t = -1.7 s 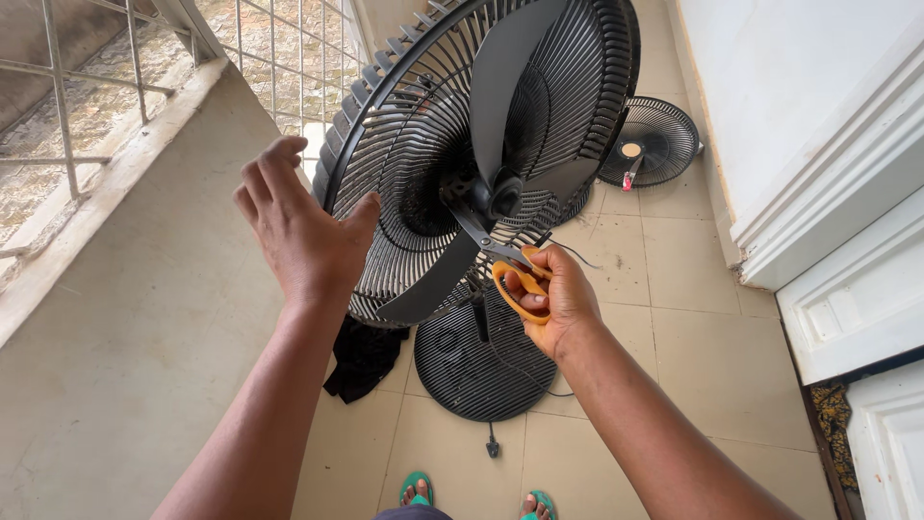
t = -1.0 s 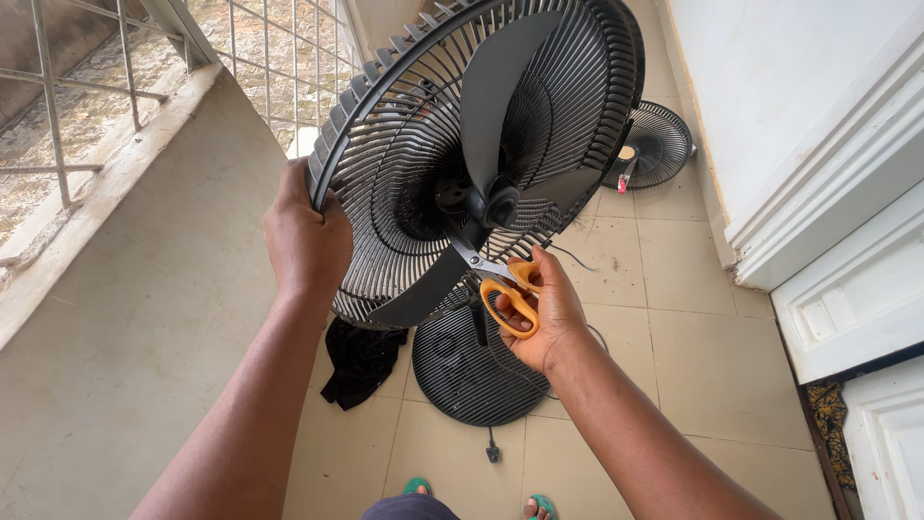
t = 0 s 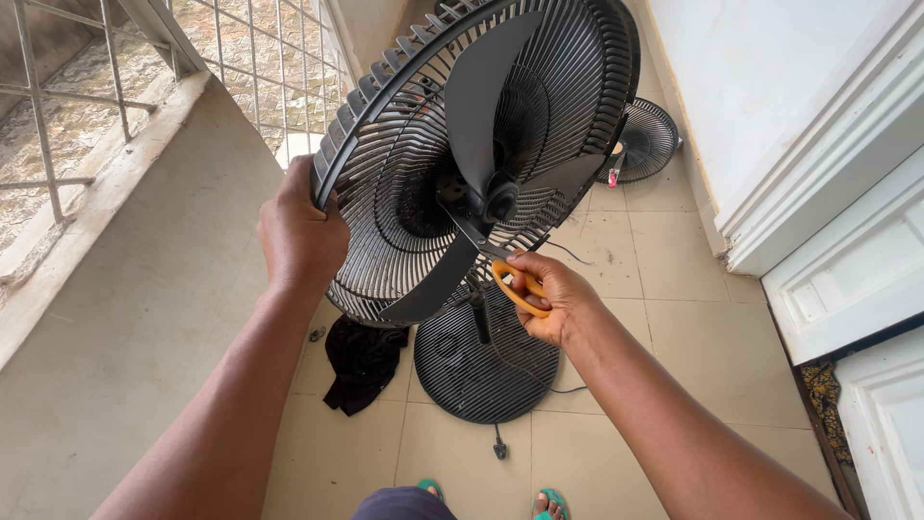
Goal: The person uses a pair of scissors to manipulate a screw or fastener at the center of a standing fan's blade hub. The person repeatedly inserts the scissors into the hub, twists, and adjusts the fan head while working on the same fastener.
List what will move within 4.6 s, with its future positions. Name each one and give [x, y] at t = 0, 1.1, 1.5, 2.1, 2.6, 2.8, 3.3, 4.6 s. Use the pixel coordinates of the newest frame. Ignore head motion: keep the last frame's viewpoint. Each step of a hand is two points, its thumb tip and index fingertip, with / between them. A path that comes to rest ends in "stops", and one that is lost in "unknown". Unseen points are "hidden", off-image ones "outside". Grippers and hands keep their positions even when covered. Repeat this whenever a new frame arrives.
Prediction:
orange-handled scissors: [498, 256] [500, 265] [499, 264] [510, 236] [499, 262] [491, 257] [499, 254] [513, 241]
black three-blade standing fan: [472, 196] [478, 192] [475, 192] [474, 187] [474, 183] [472, 178] [481, 185] [486, 183]
left hand: [331, 195]/[325, 166] [336, 196]/[329, 163] [333, 198]/[328, 169] [338, 201]/[330, 171] [361, 197]/[338, 167] [394, 188]/[342, 167] [405, 167]/[349, 158] [351, 204]/[347, 159]
right hand: [510, 256]/[512, 258] [543, 256]/[495, 284] [537, 248]/[499, 278] [509, 266]/[542, 215] [532, 266]/[502, 277] [529, 257]/[492, 282] [526, 246]/[493, 280] [517, 254]/[550, 230]

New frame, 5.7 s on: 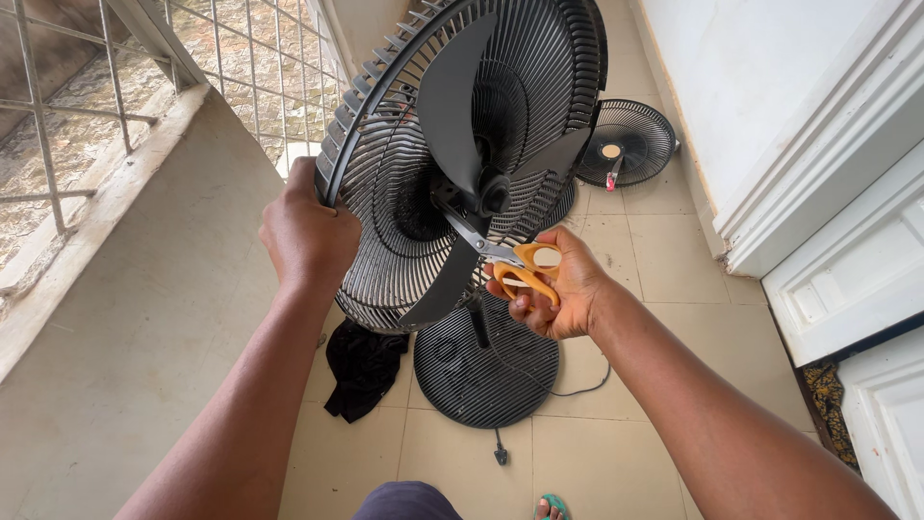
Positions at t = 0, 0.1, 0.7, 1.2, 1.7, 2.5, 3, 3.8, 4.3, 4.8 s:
orange-handled scissors: [501, 254] [500, 254] [512, 236] [498, 255] [491, 253] [483, 253] [485, 253] [486, 235] stops
left hand: [331, 212]/[325, 181] [328, 214]/[324, 180] [333, 215]/[328, 177] [394, 197]/[335, 187] [420, 120]/[352, 60] [316, 201]/[313, 146] [320, 215]/[319, 157] [368, 228]/[342, 166] [452, 240]/[444, 216] [474, 240]/[487, 227]
right hand: [538, 242]/[491, 272] [532, 237]/[494, 267] [536, 209]/[543, 212] [514, 244]/[503, 268] [501, 247]/[502, 256] [490, 268]/[493, 258] [492, 305]/[500, 246] [489, 270]/[564, 188] [512, 248]/[564, 233] [503, 236]/[506, 224]

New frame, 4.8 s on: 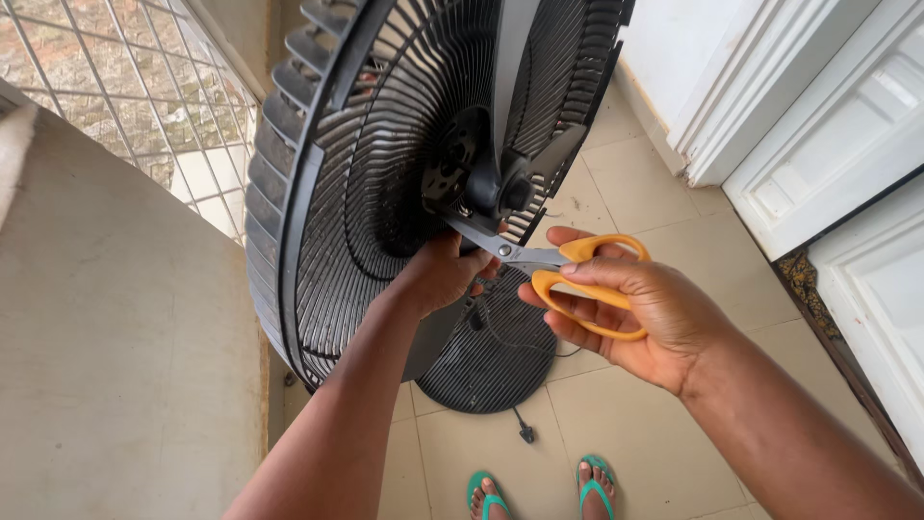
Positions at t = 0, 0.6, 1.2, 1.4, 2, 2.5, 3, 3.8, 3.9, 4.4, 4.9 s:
orange-handled scissors: [537, 260] [528, 263] [539, 265] [550, 277] [554, 261] [550, 266] [541, 260] [564, 256] [564, 261] [567, 257] [543, 261]
left hand: [492, 254]/[500, 231] [488, 270]/[492, 275] [468, 192]/[505, 222] [470, 195]/[505, 222] [479, 245]/[515, 238] [480, 281]/[506, 232] [483, 186]/[512, 228] [474, 195]/[516, 232] [477, 196]/[516, 234] [495, 286]/[515, 240] [505, 275]/[514, 236]
right hand: [570, 263]/[554, 237] [564, 319]/[523, 274] [553, 366]/[539, 285] [572, 312]/[567, 255] [614, 278]/[590, 269] [569, 308]/[562, 254] [583, 298]/[541, 260] [617, 277]/[600, 261] [618, 285]/[604, 270] [598, 286]/[584, 251] [581, 331]/[525, 285]

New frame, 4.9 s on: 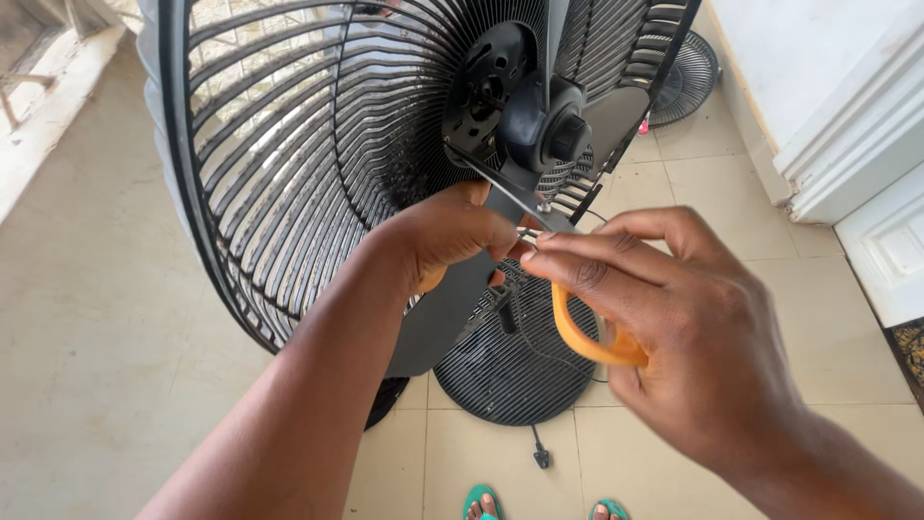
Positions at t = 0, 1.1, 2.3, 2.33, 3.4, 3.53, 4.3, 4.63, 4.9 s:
orange-handled scissors: [557, 225] [571, 230] [565, 244] [562, 243] [568, 244] [587, 246] [595, 243] [594, 240] [580, 256]
left hand: [513, 249]/[534, 207] [501, 154]/[533, 191] [502, 153]/[532, 191] [503, 154]/[533, 190] [508, 148]/[538, 194] [513, 144]/[541, 200] [505, 153]/[544, 194] stops
right hand: [593, 328]/[526, 250] [602, 288]/[582, 223] [560, 295]/[590, 214] [551, 306]/[585, 221] [557, 371]/[558, 206] [605, 361]/[573, 199] [691, 264]/[595, 275] [816, 218]/[613, 241] [650, 272]/[585, 267]

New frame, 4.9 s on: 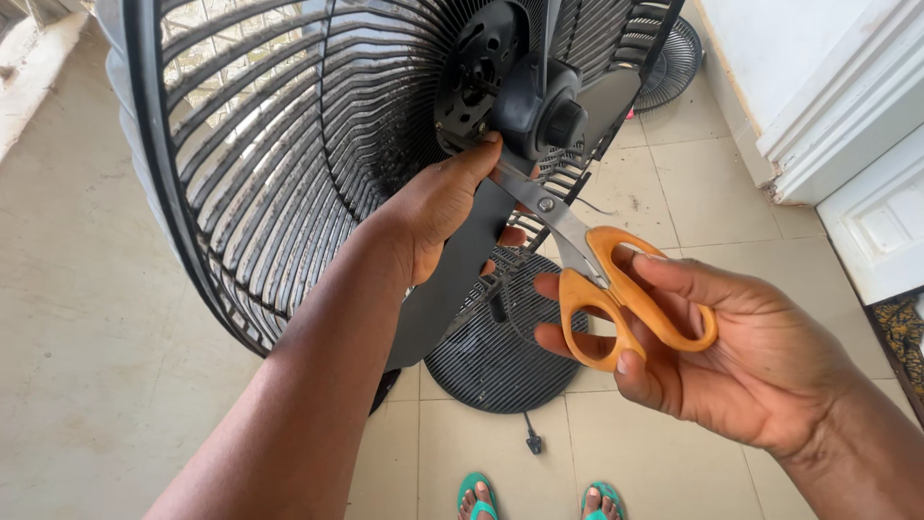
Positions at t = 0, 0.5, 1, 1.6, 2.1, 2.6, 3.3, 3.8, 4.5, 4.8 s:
orange-handled scissors: [579, 243] [578, 247] [578, 247] [572, 246] [569, 235] [565, 247] [569, 251] [580, 248] [591, 256] [572, 288]
black three-blade standing fan: [495, 94] [494, 99] [496, 96] [495, 93] [497, 99] [494, 84] [499, 90] [502, 85] [519, 98] [502, 104]
left hand: [499, 136]/[532, 183] [499, 141]/[531, 196] [497, 138]/[528, 197] [509, 137]/[532, 204] [516, 140]/[536, 195] [504, 146]/[524, 183] [507, 150]/[535, 203] [502, 162]/[537, 198] [508, 136]/[523, 186] [503, 114]/[496, 144]
right hand: [652, 258]/[584, 254] [652, 273]/[594, 257] [652, 273]/[592, 259] [636, 251]/[574, 256] [597, 269]/[586, 231] [606, 256]/[619, 237] [607, 278]/[659, 206] [547, 374]/[563, 249] [576, 301]/[600, 287] [601, 294]/[568, 321]

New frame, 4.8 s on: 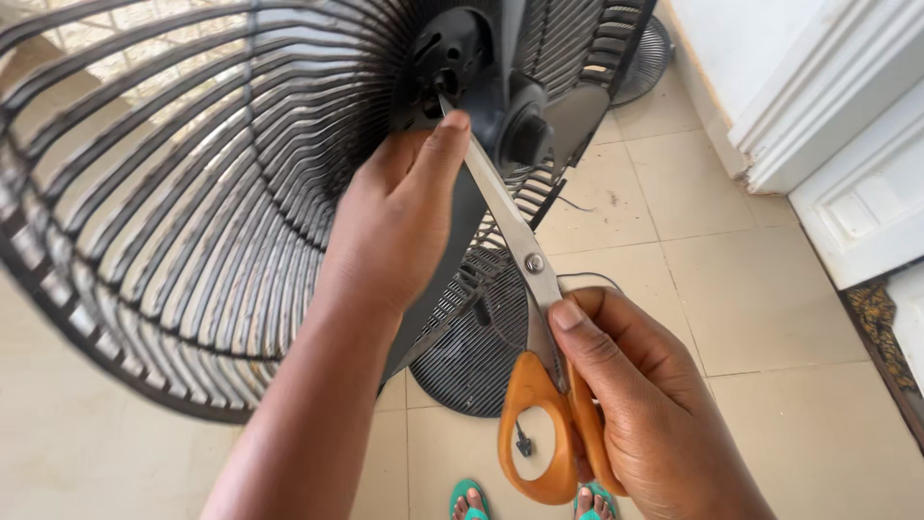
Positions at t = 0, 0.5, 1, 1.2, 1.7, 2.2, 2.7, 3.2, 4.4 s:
orange-handled scissors: [540, 296] [386, 289] [390, 286] [385, 281] [380, 282] [372, 275] [372, 278] [374, 295] [443, 241]
black three-blade standing fan: [462, 101] [462, 101] [462, 79] [466, 92] [463, 95] [460, 103] [472, 103] [459, 112] [448, 102]
left hand: [463, 112]/[462, 144] [377, 211]/[418, 239] [400, 267]/[428, 305] [398, 260]/[423, 298] [393, 256]/[415, 292] [385, 248]/[408, 285] [384, 257]/[409, 287] [382, 253]/[414, 288] [357, 105]/[444, 131]
right hand: [570, 303]/[537, 330] [422, 138]/[436, 154] [437, 133]/[425, 146] [434, 110]/[425, 129] [425, 127]/[426, 144] [415, 133]/[415, 148] [418, 131]/[420, 150] [403, 136]/[392, 140] [461, 305]/[464, 230]

